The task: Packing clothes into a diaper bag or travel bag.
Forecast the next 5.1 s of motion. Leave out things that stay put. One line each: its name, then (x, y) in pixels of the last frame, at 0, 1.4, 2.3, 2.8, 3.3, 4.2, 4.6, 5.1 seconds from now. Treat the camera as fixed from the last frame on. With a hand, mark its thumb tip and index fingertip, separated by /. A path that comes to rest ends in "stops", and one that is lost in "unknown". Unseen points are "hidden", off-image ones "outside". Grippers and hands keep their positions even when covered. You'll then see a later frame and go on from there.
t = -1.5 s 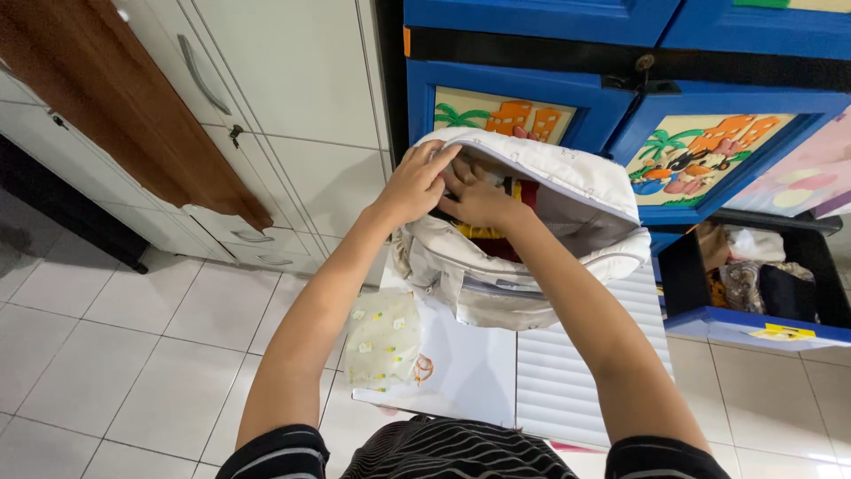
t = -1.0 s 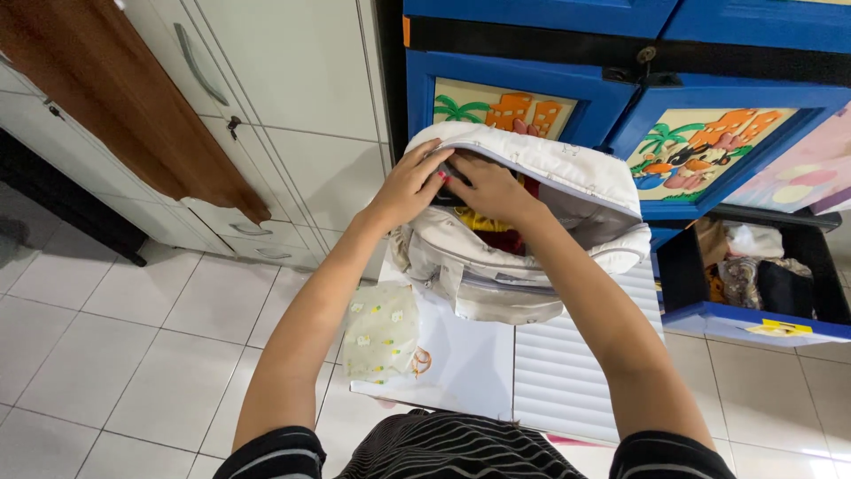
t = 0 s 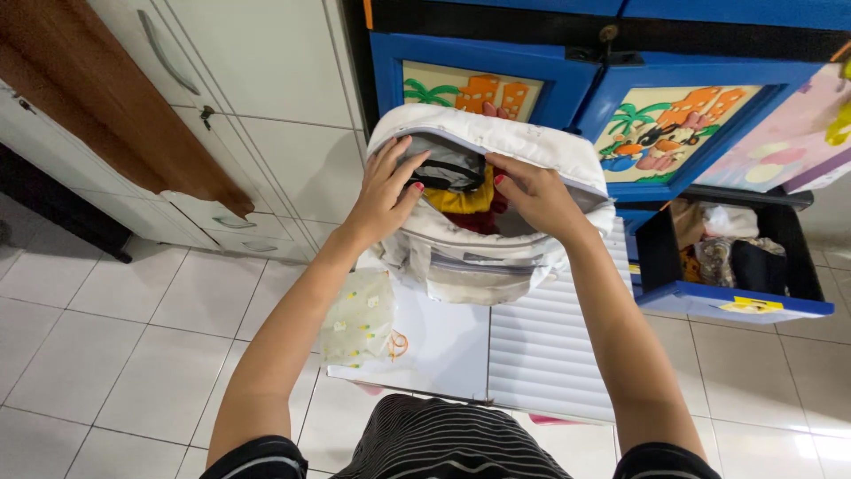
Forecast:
white diaper bag: (485, 202) (440, 175) (430, 266) stops
left hand: (419, 186)/(427, 155) (627, 254)/(642, 220) (674, 302)/(689, 273) (666, 320)/(678, 297) (659, 341)/(671, 317) (733, 347)/(733, 322) (751, 338)/(745, 314) (737, 301)/(732, 281)
right hand: (498, 183)/(488, 158) (699, 259)/(691, 228) (732, 312)/(723, 282) (711, 336)/(704, 310) (703, 360)/(697, 337) (788, 360)/(776, 339) (800, 349)/(787, 326) (800, 307)/(786, 291)

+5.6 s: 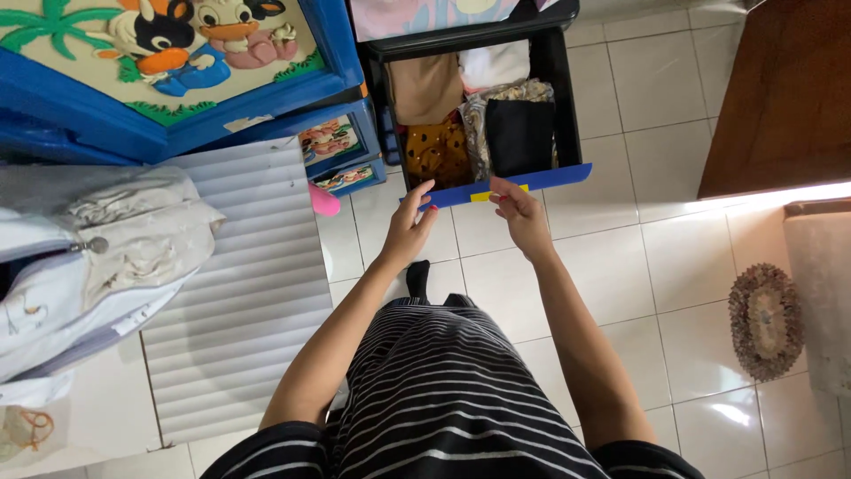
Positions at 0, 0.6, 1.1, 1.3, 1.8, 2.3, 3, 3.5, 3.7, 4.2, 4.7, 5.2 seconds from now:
mustard garment with black hearts: (436, 152) (436, 152) (436, 152) (436, 152) (444, 136) (447, 133) (445, 135) (441, 127) (442, 125) (439, 124) (403, 143) (338, 191)
left hand: (436, 210)/(432, 183) (445, 172)/(435, 153) (439, 146)/(422, 131) (432, 144)/(415, 129) (432, 140)/(409, 137) (441, 142)/(416, 131) (446, 131)/(439, 126) (438, 117)/(442, 108) (431, 116)/(433, 105) (416, 121)/(421, 111) (381, 150)/(371, 124) (317, 201)/(305, 176)
right hand: (503, 197)/(492, 180) (493, 161)/(484, 141) (473, 148)/(465, 127) (467, 151)/(460, 127) (465, 158)/(450, 131) (465, 155)/(449, 129) (450, 133)/(452, 129) (451, 124)/(453, 117) (450, 124)/(454, 105) (453, 116)/(448, 105) (425, 135)/(412, 118) (355, 173)/(338, 159)

